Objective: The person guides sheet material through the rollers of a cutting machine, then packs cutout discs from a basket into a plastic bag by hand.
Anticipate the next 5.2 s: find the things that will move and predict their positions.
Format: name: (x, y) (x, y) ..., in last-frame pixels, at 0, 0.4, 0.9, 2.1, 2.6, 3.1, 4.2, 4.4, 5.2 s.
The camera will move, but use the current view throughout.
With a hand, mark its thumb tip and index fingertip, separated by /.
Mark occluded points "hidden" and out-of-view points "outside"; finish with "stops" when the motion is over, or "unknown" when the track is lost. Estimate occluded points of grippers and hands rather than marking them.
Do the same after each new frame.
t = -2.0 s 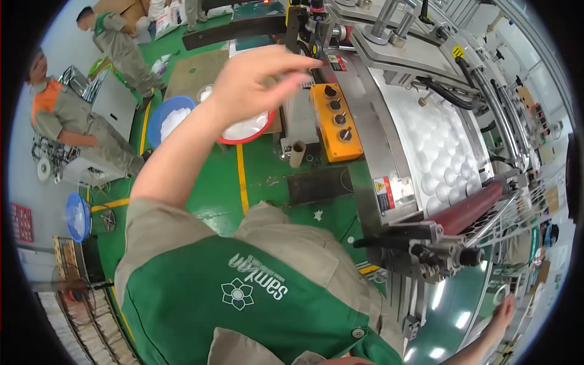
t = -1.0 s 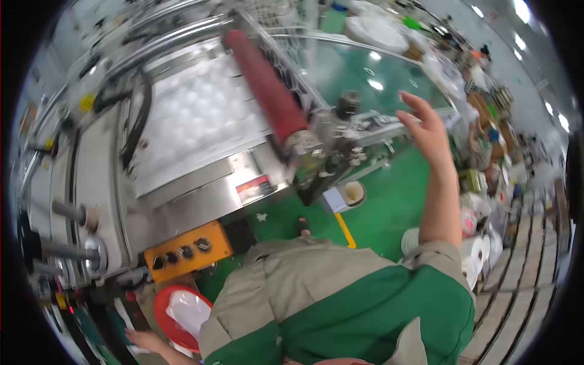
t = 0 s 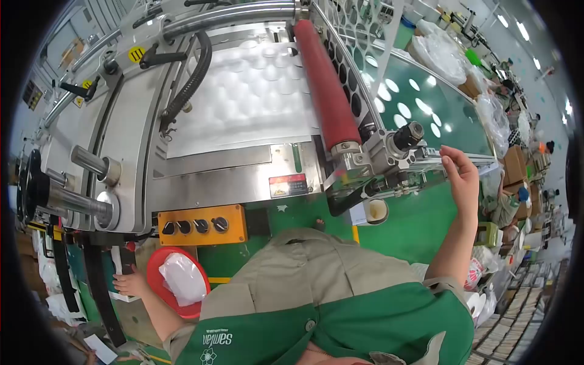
left hand: (130, 266)/(113, 274) (130, 266)/(113, 274) (129, 266)/(112, 274) (131, 263)/(122, 275) (133, 267)/(113, 276) (174, 311)/(177, 295) outside/(167, 347) (153, 350)/(150, 325) (274, 296)/(279, 282)
right hand: (445, 159)/(444, 149) (441, 157)/(441, 147) (442, 157)/(441, 148) (443, 154)/(441, 145) (436, 155)/(435, 146) (437, 158)/(432, 158) (298, 214)/(301, 213) (305, 219)/(308, 219) (350, 248)/(350, 249)

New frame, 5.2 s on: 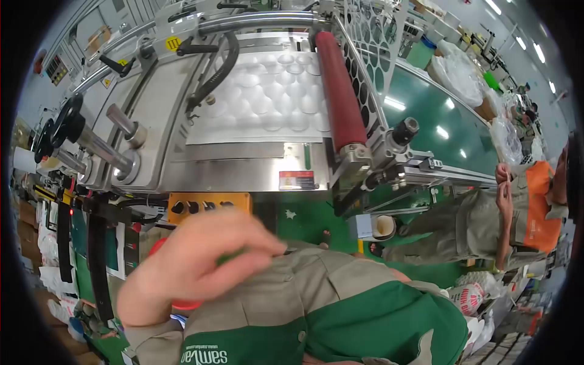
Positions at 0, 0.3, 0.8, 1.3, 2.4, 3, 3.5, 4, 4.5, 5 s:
black roller with metal end bracket: (371, 98) (371, 98) (371, 98) (371, 88) (416, 75) stops
left hand: (266, 262)/(273, 249) (332, 97)/(328, 96) (322, 42)/(313, 41) (330, 42)/(325, 43) (346, 47)/(338, 44) (300, 30)/(296, 31) (348, 53)/(349, 43) (347, 46)/(346, 40) (351, 50)/(351, 47) (337, 52)/(349, 50)
right hand: (353, 259)/(353, 260) (349, 249)/(350, 249) (424, 155)/(426, 143) (406, 157)/(412, 152) (442, 141)/(446, 136) stops

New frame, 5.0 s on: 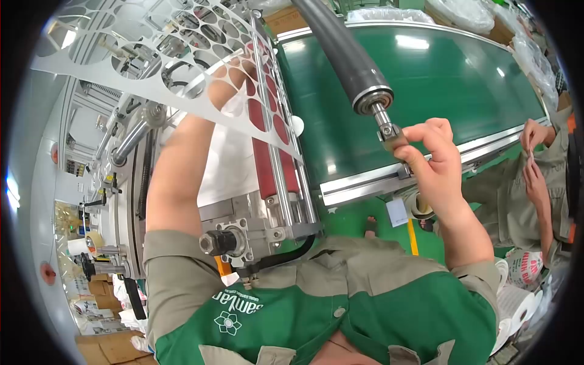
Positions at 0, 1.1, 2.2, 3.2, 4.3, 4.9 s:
black roller with metal end bracket: (343, 47) (297, 86) hidden hidden hidden hidden
left hand: (251, 71)/(262, 60) (251, 67)/(249, 67) (139, 262)/(126, 225) (198, 317)/(196, 308) (182, 296)/(172, 291) (181, 284)/(166, 288)
right hand: (397, 152)/(401, 141) (354, 175)/(357, 168) (305, 279)/(313, 201) (414, 74)/(419, 54) (423, 246)/(410, 250) (433, 266)/(412, 262)

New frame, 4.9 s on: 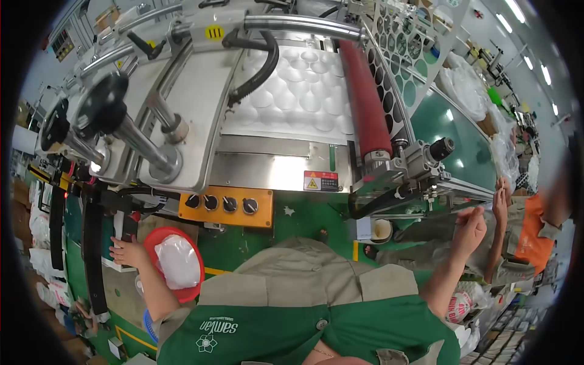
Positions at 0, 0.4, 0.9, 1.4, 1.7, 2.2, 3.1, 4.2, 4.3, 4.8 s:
left hand: (131, 237)/(111, 237) (128, 237)/(109, 237) (174, 274)/(177, 274) (350, 88)/(344, 92) (350, 38)/(341, 39) (359, 45)/(353, 47) (373, 47)/(377, 47) (368, 51)/(368, 52) (360, 51)/(357, 45) (356, 37)/(350, 39)
right hand: (482, 209)/(464, 215) (480, 196)/(460, 205) (488, 177)/(469, 186) (478, 163)/(467, 170) (475, 189)/(467, 199) (469, 208)/(463, 216) (462, 206)/(457, 214) (454, 203)/(449, 209) (455, 205)/(451, 211) (458, 200)/(452, 207)

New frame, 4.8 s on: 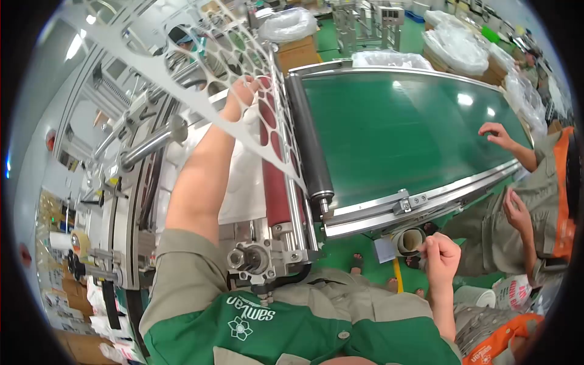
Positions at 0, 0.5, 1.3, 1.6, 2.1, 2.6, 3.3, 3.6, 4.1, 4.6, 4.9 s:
left hand: (258, 82)/(257, 85) (220, 194)/(223, 191) (433, 107)/(407, 49) (122, 271)/(124, 250) (253, 143)/(244, 140) (247, 147)/(239, 147) (129, 305)/(119, 278) (177, 323)/(177, 317) (153, 301)/(156, 306) (205, 201)/(208, 187) (219, 134)/(206, 131)
right hand: (429, 239)/(423, 250) (390, 220)/(387, 234) (398, 213)/(393, 226) (392, 216)/(383, 230) (387, 247)/(384, 258) (404, 225)/(396, 236) (380, 113)/(379, 102) (404, 138)/(404, 115) (408, 165)/(410, 136) (384, 179)/(385, 159) (376, 202)/(376, 181)

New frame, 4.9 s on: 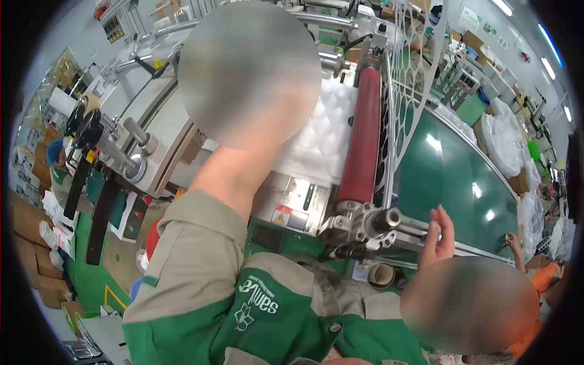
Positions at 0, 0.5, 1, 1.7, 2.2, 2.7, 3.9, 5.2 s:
left hand: (311, 89)/(297, 78) (321, 81)/(301, 69) (321, 94)/(311, 85) (313, 87)/(301, 74) (300, 68)/(295, 66) (311, 67)/(300, 71) (339, 96)/(334, 99) (139, 307)/(143, 297)
right hand: (437, 224)/(442, 209) (440, 238)/(446, 226) (440, 242)/(444, 231) (451, 254)/(450, 245) (447, 258)/(447, 250) (446, 261)/(446, 253) (457, 227)/(455, 216) (473, 164)/(471, 161)

